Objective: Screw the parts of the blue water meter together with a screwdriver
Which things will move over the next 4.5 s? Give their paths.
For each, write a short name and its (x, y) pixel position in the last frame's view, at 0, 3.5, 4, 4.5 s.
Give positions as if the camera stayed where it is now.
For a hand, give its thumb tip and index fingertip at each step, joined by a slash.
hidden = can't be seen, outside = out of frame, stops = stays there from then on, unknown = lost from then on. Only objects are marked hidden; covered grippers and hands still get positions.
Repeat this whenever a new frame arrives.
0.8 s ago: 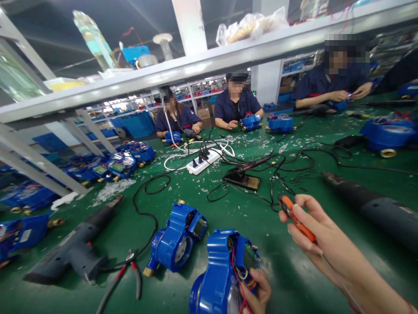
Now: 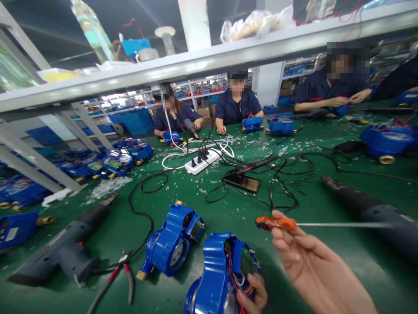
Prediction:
blue water meter: (219, 279) (237, 265) (249, 265) (252, 266)
orange-handled screwdriver: (294, 224) hidden hidden outside
left hand: (247, 276)/(249, 275) (228, 265)/(212, 245) (247, 267)/(220, 246) (254, 277)/(260, 277)

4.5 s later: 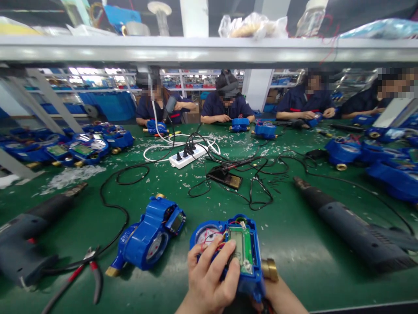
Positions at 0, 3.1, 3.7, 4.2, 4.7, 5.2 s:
blue water meter: (229, 255) (227, 227) (231, 231) (234, 236) (237, 237) (241, 238)
orange-handled screwdriver: (266, 305) hidden hidden (306, 207) (272, 185) (270, 189)
left hand: (230, 264)/(235, 264) (225, 226)/(217, 197) (227, 226)/(221, 203) (232, 232)/(230, 208) (243, 242)/(246, 224) (247, 245)/(248, 229)

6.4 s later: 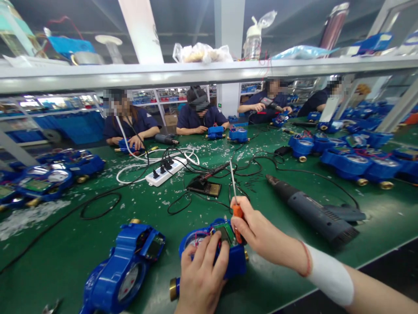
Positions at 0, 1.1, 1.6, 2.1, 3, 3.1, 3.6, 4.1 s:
orange-handled screwdriver: (236, 204) (252, 221) (282, 205) (257, 219) (267, 210) (281, 202) (265, 210) (281, 208)
right hand: (240, 205)/(240, 201) (251, 223)/(248, 216) (267, 213)/(269, 209) (251, 218)/(254, 221) (248, 215)/(252, 220) (250, 213)/(254, 216) (249, 212)/(252, 217) (251, 216)/(254, 220)

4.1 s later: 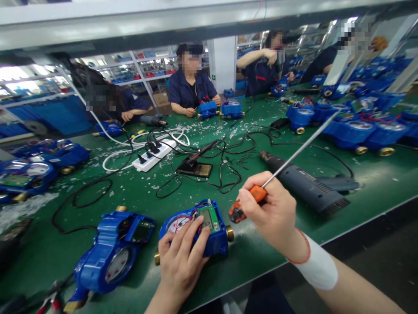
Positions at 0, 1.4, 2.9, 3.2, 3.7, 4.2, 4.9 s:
blue water meter: (195, 230) (205, 227) (179, 223) (178, 224) (176, 226) (177, 230) (186, 224)
orange-handled screwdriver: (264, 188) (244, 174) (208, 201) (216, 214) (217, 225) (221, 231) (226, 237)
left hand: (207, 245)/(208, 231) (210, 244)/(206, 216) (180, 200)/(171, 200) (174, 197)/(164, 198) (172, 198)/(162, 200) (179, 217)/(159, 211) (198, 251)/(175, 238)
right hand: (231, 200)/(233, 204) (224, 181)/(226, 187) (203, 207)/(203, 199) (207, 219)/(209, 207) (221, 233)/(212, 229) (225, 236)/(215, 230) (227, 243)/(220, 237)

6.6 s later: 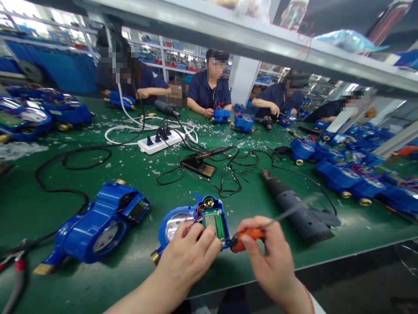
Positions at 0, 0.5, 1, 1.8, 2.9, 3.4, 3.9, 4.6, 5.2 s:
blue water meter: (196, 227) (198, 228) (210, 229) (204, 223) (200, 220) stops
orange-handled screwdriver: (263, 231) (278, 242) (306, 295) hidden (331, 245) (271, 240) (259, 232) (261, 234) (252, 227)
left hand: (209, 237)/(214, 240) (215, 249)/(218, 209) (212, 255)/(214, 214) (208, 249)/(205, 209) (206, 245)/(200, 204) (206, 244)/(200, 203) (205, 243)/(200, 204) stops
right hand: (252, 234)/(254, 228) (257, 238)/(258, 229) (284, 283)/(275, 267) unknown

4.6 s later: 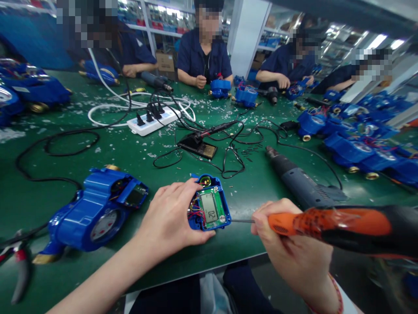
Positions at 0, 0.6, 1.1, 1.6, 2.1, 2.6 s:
orange-handled screwdriver: (274, 222) (264, 215) (262, 215) (266, 215) (254, 186) (237, 193)
left hand: (207, 227)/(200, 187) (207, 226)/(200, 190) (205, 226)/(199, 188) (206, 227)/(199, 187) (201, 220)/(194, 184) (196, 219)/(190, 183)
right hand: (253, 219)/(259, 232) (249, 215)/(256, 232) (256, 217)/(262, 234) (250, 209)/(256, 225) (246, 192)/(251, 199) (231, 202)/(227, 201)

